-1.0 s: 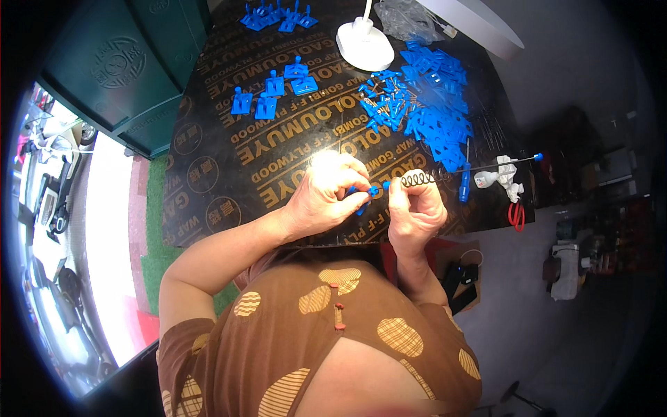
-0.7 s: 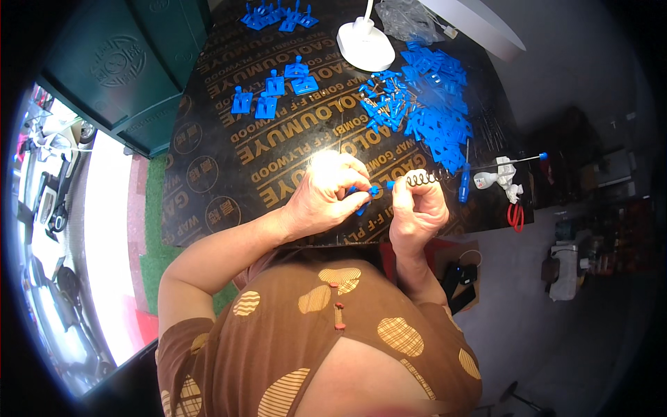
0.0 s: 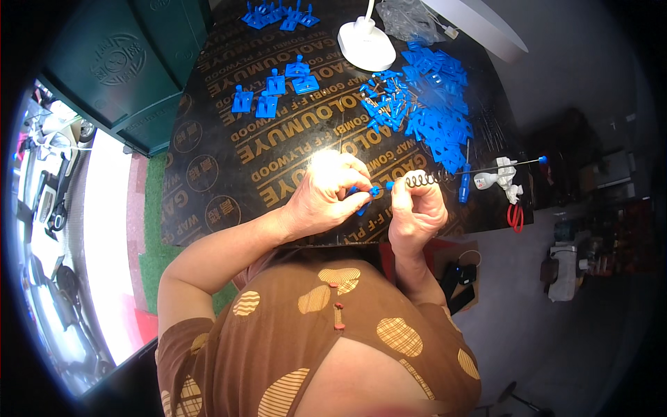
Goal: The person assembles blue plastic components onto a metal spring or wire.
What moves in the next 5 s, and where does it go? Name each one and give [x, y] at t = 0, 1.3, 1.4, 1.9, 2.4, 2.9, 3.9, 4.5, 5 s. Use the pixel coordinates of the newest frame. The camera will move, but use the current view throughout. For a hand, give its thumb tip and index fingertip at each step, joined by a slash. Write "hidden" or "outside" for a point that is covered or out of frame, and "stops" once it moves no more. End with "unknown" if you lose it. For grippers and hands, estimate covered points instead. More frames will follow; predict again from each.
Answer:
metal spring rod with blue ends: [435, 178] [429, 172] [427, 168] [419, 164] [420, 164] [437, 167] [435, 174] stops
right hand: [395, 186]/[402, 189] [386, 175]/[397, 183] [386, 174]/[397, 181] [384, 172]/[392, 187] [383, 173]/[393, 187] [396, 174]/[404, 182] [394, 182]/[401, 184] [390, 181]/[396, 186] [388, 183]/[394, 184]

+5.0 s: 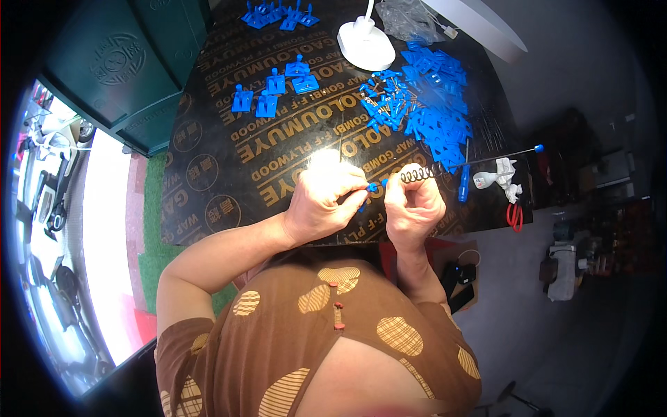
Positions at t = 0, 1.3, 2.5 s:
metal spring rod with blue ends: [430, 173] [446, 190] [441, 189]
right hand: [388, 182]/[394, 183] [401, 187]/[409, 193] [398, 186]/[404, 195]

